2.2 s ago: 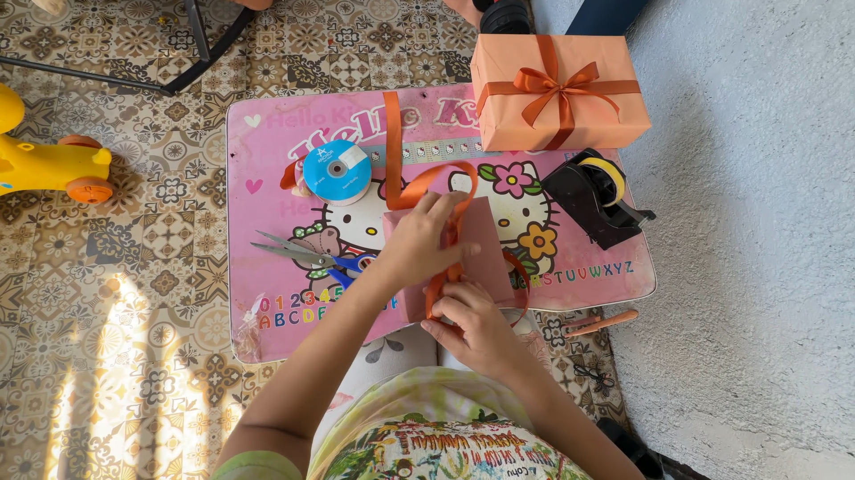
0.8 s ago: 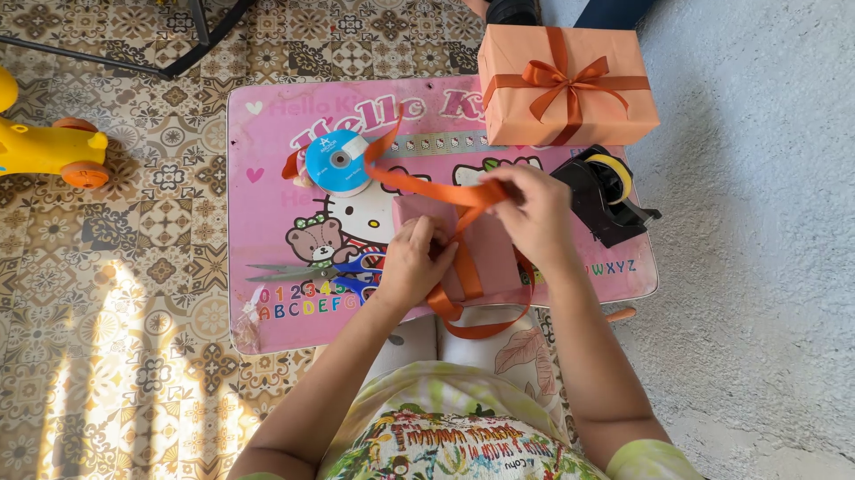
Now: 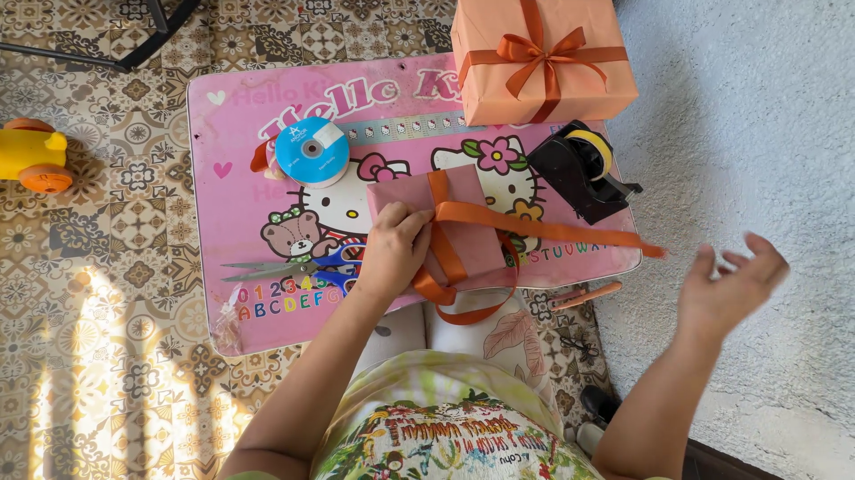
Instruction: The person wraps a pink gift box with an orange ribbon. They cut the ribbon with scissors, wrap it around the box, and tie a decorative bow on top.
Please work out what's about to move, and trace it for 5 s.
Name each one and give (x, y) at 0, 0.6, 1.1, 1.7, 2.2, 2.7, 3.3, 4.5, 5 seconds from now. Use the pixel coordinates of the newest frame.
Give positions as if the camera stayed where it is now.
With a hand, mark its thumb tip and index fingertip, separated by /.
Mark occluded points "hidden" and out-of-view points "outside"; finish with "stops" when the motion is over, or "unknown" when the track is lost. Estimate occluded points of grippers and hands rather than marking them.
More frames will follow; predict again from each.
pink gift box: (438, 229) (440, 230) (438, 234) (435, 243) (448, 245) (456, 246) (476, 252) (462, 230) (462, 230)
orange satin ribbon: (452, 212) (447, 215) (445, 218) (445, 226) (460, 235) (466, 238) (494, 248) (474, 208) (463, 186)
left hand: (426, 225)/(432, 213) (425, 231)/(432, 214) (401, 233)/(402, 223) (385, 252)/(370, 253) (393, 259)/(381, 262) (377, 246)/(370, 243) (381, 248)/(377, 248) (404, 259)/(395, 241) (485, 293)/(494, 271)
right hand: (699, 246)/(737, 236) (486, 234)/(488, 217) (485, 220)/(497, 219) (492, 221)/(508, 233) (515, 222)/(526, 236) (528, 235)/(539, 248) (553, 244)/(530, 223) (536, 206)/(551, 196) (488, 180)/(482, 128)

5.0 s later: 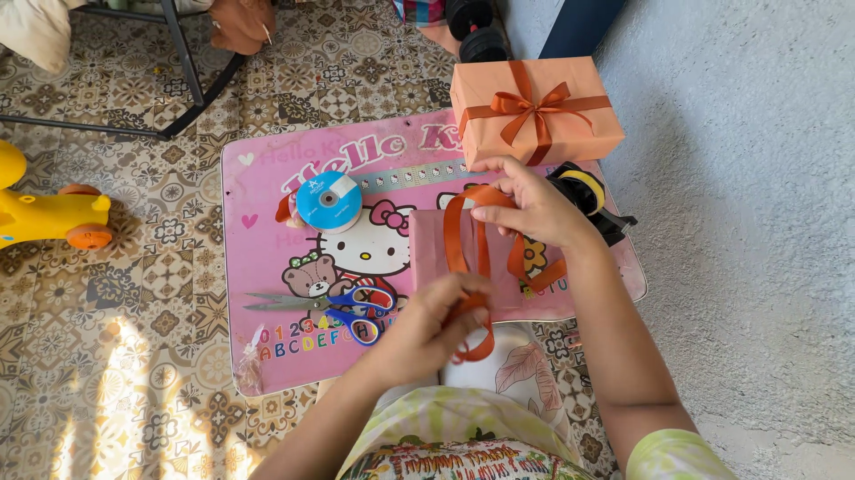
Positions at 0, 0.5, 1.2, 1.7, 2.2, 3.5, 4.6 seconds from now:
pink gift box: (462, 260) (437, 262) (447, 253) (453, 266) (454, 255) (462, 252) (453, 258)
orange satin ribbon: (457, 220) (441, 239) (482, 240) (459, 260) (478, 246) (470, 243) (451, 242)
left hand: (481, 316)/(488, 295) (549, 252)/(561, 242) (521, 369)/(531, 383) outside/(345, 429) (474, 274)/(460, 263) (452, 270)/(451, 258) (445, 192)/(470, 182)
right hand: (480, 214)/(472, 169) (466, 251)/(467, 202) (458, 226)/(466, 192) (485, 237)/(474, 196) (498, 257)/(492, 216) (498, 159)/(496, 132) (462, 224)/(476, 224)

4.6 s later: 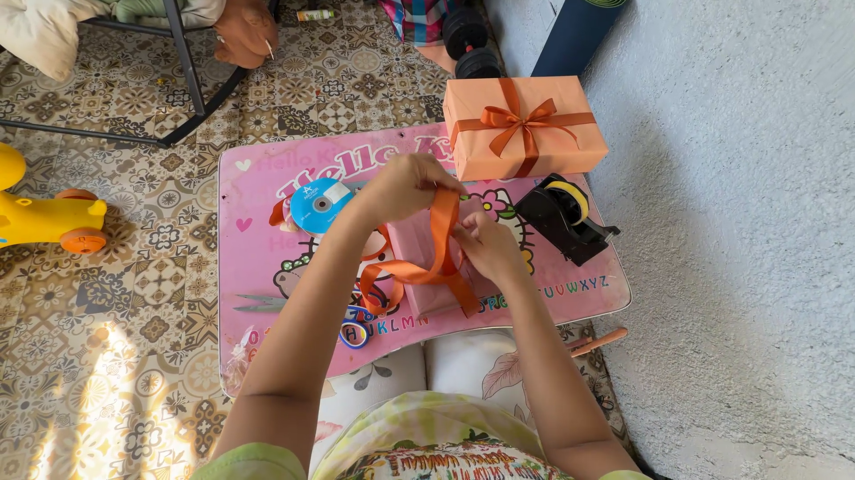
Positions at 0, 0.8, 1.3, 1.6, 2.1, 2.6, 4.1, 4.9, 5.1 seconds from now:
orange satin ribbon: (442, 247) (439, 248) (442, 249) (435, 245) (445, 242) (463, 246) (455, 246) (454, 236) (455, 234)
left hand: (436, 197)/(461, 188) (444, 226)/(440, 217) (440, 217)/(441, 208) (447, 220)/(448, 207) (446, 216)/(445, 208) (448, 208)/(432, 208) (445, 235)/(445, 207) (460, 265)/(440, 243) (459, 267)/(438, 260)
right hand: (453, 229)/(467, 229) (501, 246)/(488, 231) (490, 235)/(499, 232) (487, 257)/(477, 258) (491, 262)/(479, 265) (474, 300)/(461, 298) (446, 212)/(456, 192) (445, 188)/(461, 184) (440, 178)/(456, 174)

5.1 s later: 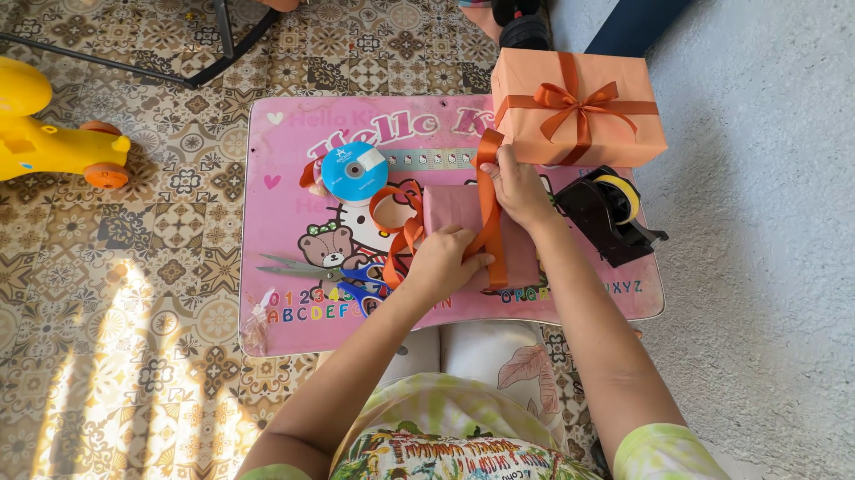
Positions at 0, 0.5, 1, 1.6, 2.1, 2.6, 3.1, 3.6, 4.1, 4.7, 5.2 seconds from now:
left hand: (490, 259)/(468, 249) (483, 220)/(478, 220) (483, 232)/(476, 229) (488, 230)/(483, 225) (483, 227)/(469, 228) (480, 251)/(454, 193) (477, 258)/(482, 204) (463, 239)/(452, 238) (472, 248)/(460, 246) (472, 247)/(465, 241) (455, 288)/(465, 180)
right hand: (482, 163)/(500, 161) (482, 157)/(497, 165) (465, 205)/(476, 168) (495, 210)/(479, 177) (483, 181)/(498, 168) (493, 177)/(507, 162) (505, 136)/(522, 131) (523, 132)/(542, 129) (503, 143)/(518, 130) (477, 175)/(485, 173) (488, 169)/(503, 177)

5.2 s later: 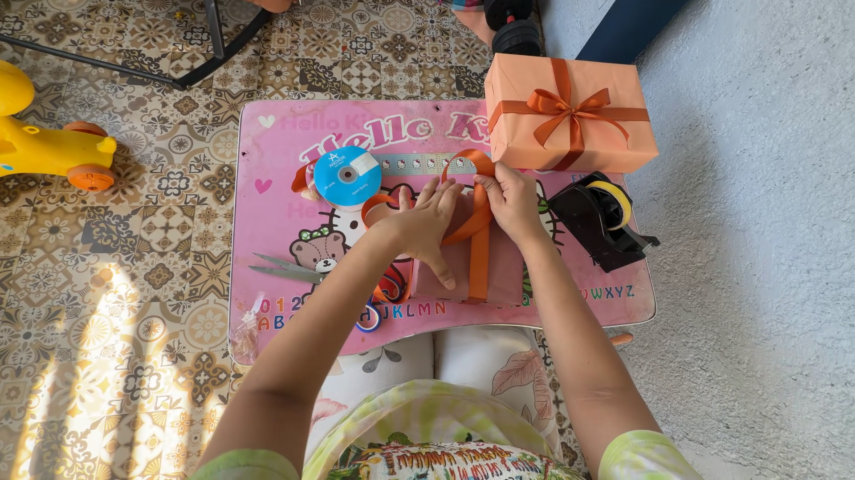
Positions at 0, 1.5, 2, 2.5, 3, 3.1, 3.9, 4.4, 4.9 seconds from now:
orange satin ribbon: (478, 223) (494, 241) (478, 235) (493, 235) (482, 235) (488, 233) (476, 237) (477, 229) (470, 228)
left hand: (446, 294)/(456, 188) (483, 298)/(480, 291) (433, 255)/(423, 249) (481, 255)/(476, 250) (470, 259)/(465, 248) (474, 257)/(466, 247) (470, 253)/(468, 244) (461, 239)/(457, 239) (461, 250)/(466, 242)
right hand: (478, 177)/(493, 184) (516, 161)/(511, 170) (540, 172)/(533, 172) (553, 186)/(543, 182) (504, 180)/(507, 183) (523, 185)/(520, 189) (519, 227)/(522, 206) (479, 263)/(493, 238) (470, 207)/(468, 201)

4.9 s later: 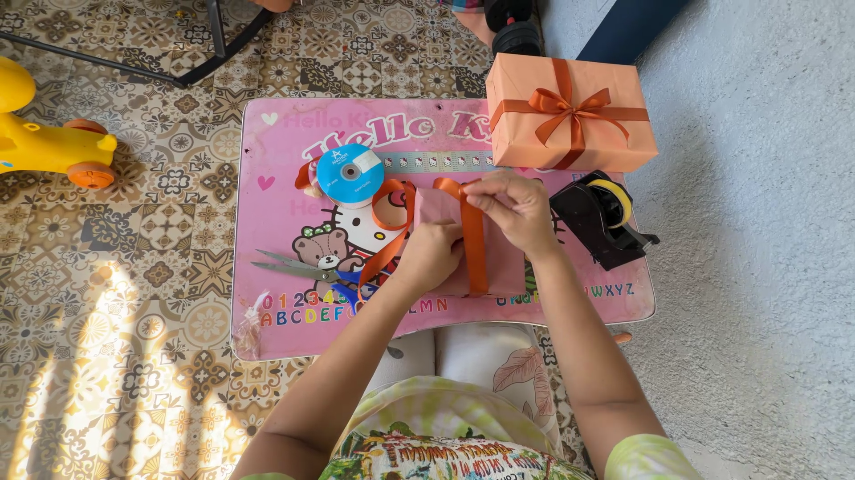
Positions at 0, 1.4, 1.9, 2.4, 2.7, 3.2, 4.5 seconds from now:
pink gift box: (469, 241) (472, 251) (475, 248) (474, 248) (475, 250) (468, 249) (585, 297)
orange satin ribbon: (472, 221) (479, 227) (484, 230) (484, 238) (483, 242) (477, 240) (546, 290)
left hand: (461, 243)/(467, 235) (461, 244)/(470, 232) (461, 237)/(469, 224) (454, 234)/(455, 225) (445, 234)/(435, 217) (431, 231)/(414, 232) (471, 283)/(479, 280)
right hand: (472, 200)/(470, 194) (490, 247)/(496, 223) (497, 245)/(510, 243) (547, 248)/(557, 268) (525, 266)/(527, 267) (502, 269)/(505, 260) (592, 281)/(554, 257)

